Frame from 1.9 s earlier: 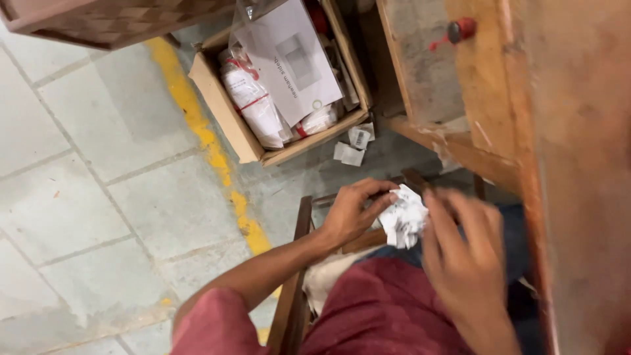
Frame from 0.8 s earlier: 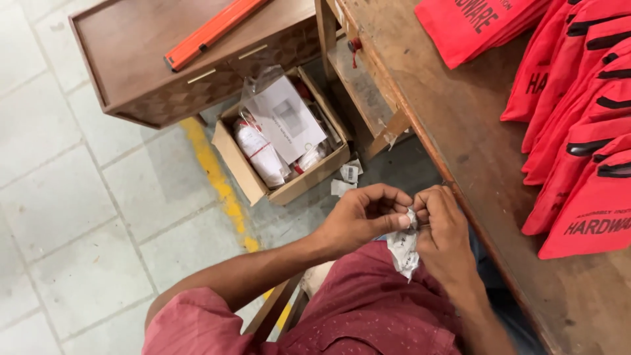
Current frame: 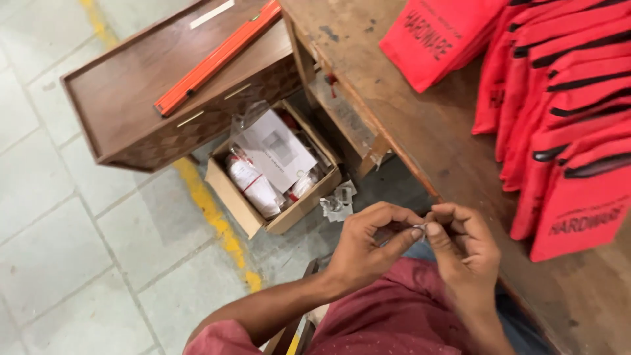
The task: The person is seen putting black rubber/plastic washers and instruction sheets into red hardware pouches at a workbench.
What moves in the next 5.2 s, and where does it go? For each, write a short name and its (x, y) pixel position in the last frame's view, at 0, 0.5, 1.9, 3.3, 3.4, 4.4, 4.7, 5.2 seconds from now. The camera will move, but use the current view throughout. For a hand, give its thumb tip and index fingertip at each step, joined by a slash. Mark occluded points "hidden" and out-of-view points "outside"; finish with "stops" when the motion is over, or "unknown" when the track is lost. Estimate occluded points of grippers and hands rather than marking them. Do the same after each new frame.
small white paper strip: (419, 228) (451, 238) (498, 266) (499, 274) (498, 274) (487, 274) stops
left hand: (418, 235)/(419, 222) (437, 242)/(440, 225) (487, 273)/(502, 259) (495, 283)/(504, 266) (491, 286)/(508, 273) (477, 284)/(496, 276) (481, 274)/(482, 268) (478, 282)/(491, 273)
right hand: (436, 226)/(440, 212) (457, 241)/(462, 227) (487, 271)/(509, 257) (490, 275)/(505, 272) (486, 282)/(493, 275) (480, 283)/(479, 280) (488, 287)/(505, 275) (476, 285)/(483, 277)

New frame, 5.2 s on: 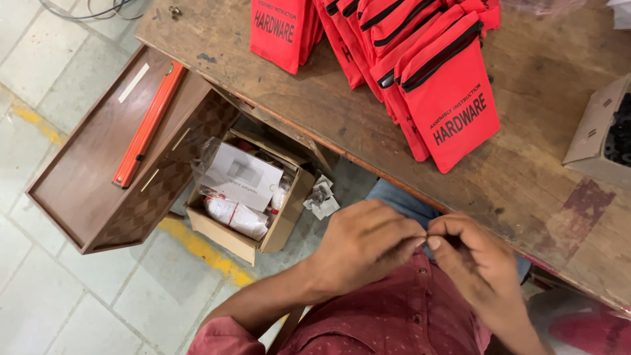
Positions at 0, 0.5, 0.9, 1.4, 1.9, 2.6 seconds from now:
small white paper strip: (423, 235) (428, 237) (440, 244) (436, 241) (439, 241) (440, 257)
left hand: (413, 243)/(417, 232) (425, 240)/(424, 234) (428, 250)/(430, 240) (427, 242)/(425, 237) (431, 252)/(430, 235) (431, 255)/(428, 249)
right hand: (431, 243)/(434, 233) (439, 247)/(450, 229) (442, 248)/(448, 240) (445, 252)/(455, 229) (444, 247)/(449, 236) (447, 256)/(448, 249)

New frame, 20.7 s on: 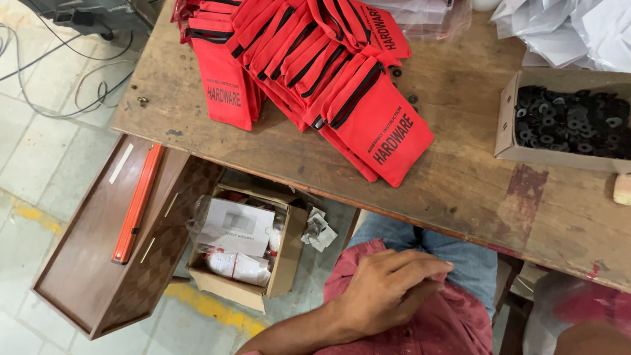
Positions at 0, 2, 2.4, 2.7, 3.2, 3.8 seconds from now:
small white paper strip: hidden (479, 246) (476, 255) (474, 257) (461, 257) (444, 257)
left hand: (439, 285)/(446, 266) (452, 281)/(447, 240) (459, 261)/(452, 238) (437, 251)/(435, 223) (427, 261)/(454, 247) (435, 264)/(444, 246)

